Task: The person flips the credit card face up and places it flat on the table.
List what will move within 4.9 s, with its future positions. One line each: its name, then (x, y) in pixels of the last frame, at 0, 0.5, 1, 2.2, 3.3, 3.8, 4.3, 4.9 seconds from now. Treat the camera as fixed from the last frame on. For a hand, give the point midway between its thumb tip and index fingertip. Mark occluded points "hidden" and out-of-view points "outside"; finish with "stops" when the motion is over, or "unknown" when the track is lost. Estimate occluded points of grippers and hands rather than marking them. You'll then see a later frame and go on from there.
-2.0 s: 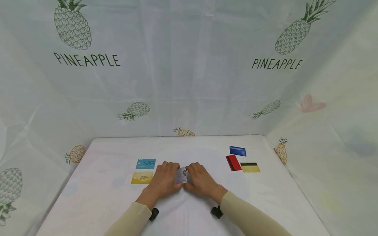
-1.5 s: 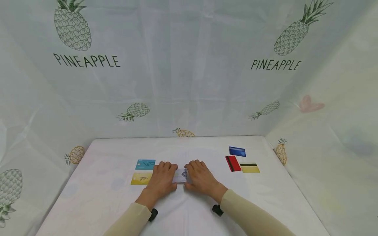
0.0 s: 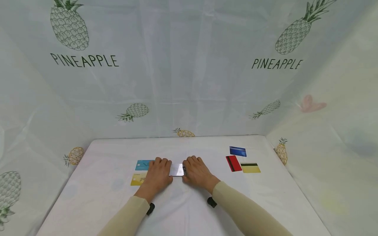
red and white card: (234, 163) (234, 163) (234, 163) (234, 163) (234, 163) (234, 163) (233, 162) (226, 166)
left hand: (171, 172) (169, 171) (174, 178) (177, 182) unknown
right hand: (185, 172) (183, 171) (183, 175) (179, 177) (180, 177) (204, 175) (233, 177) (229, 182)

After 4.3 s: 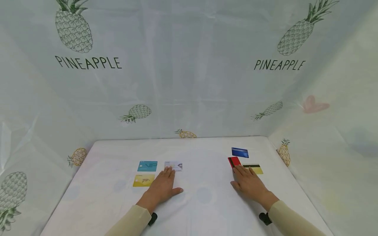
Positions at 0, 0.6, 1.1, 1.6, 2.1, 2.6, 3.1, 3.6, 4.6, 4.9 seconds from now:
red and white card: (235, 163) (228, 167) (212, 171) (196, 174) (194, 174) (192, 179) (187, 184) (184, 185) stops
left hand: (178, 183) (178, 183) (180, 183) (195, 194) (196, 198) (192, 202) (183, 199) (180, 197) (179, 188) (179, 189)
right hand: (235, 178) (231, 184) (212, 190) (196, 193) (196, 189) (198, 186) (194, 199) (191, 199) (191, 186) (191, 187)

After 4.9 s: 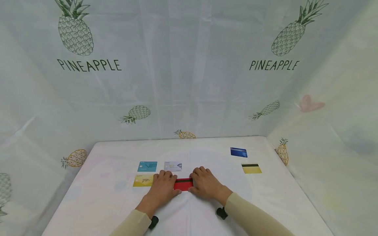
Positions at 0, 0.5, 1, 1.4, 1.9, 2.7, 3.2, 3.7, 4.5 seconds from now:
left hand: (179, 188) (179, 188) (181, 188) (181, 188) (181, 186) (185, 184) (188, 184) (184, 184) (180, 185)

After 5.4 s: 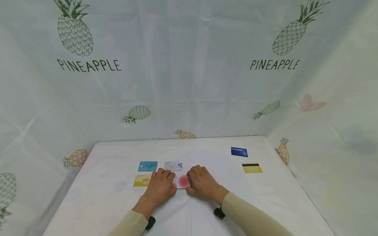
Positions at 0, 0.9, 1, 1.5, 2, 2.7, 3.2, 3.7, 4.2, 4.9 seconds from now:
red and white card: (181, 182) (179, 182) (180, 182) (178, 181) (173, 181) stops
dark blue VIP card: (239, 151) (239, 151) (239, 151) (239, 151) (239, 151) (239, 151) (239, 151) (240, 152) (233, 153) (209, 173)
left hand: (175, 185) (176, 187) (178, 189) (182, 195) (178, 195) stops
right hand: (189, 184) (187, 186) (188, 187) (187, 192) (181, 192) (180, 191) (197, 182) (234, 164) (233, 166) (211, 186)

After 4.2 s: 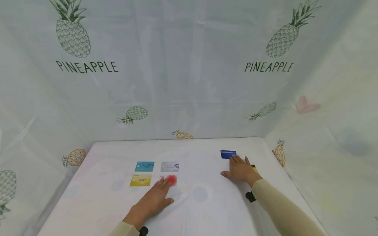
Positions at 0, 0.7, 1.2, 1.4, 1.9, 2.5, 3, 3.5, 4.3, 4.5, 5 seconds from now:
dark blue VIP card: (229, 154) (204, 173) (201, 179) (200, 182) (200, 182) (199, 182) (199, 182) (199, 180) stops
left hand: (172, 195) (177, 194) (199, 198) (197, 200) (196, 187) (195, 184) (195, 184) (196, 182) (200, 181) (200, 181) (196, 181)
right hand: (229, 167) (207, 187) (202, 195) (203, 193) (206, 184) (205, 184) (206, 184) (205, 183) (201, 183) stops

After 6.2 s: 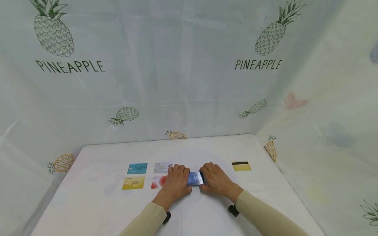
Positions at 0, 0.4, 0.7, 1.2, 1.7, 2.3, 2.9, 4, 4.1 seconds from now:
dark blue VIP card: (195, 179) (195, 179) (196, 178) (197, 178) (195, 178) (193, 172) (192, 166) stops
left hand: (190, 181) (190, 182) (190, 180) (191, 182) (199, 197) (197, 192) (196, 187) unknown
right hand: (202, 181) (202, 181) (202, 180) (204, 179) (201, 188) (198, 183) (196, 177) (204, 176) (208, 175)

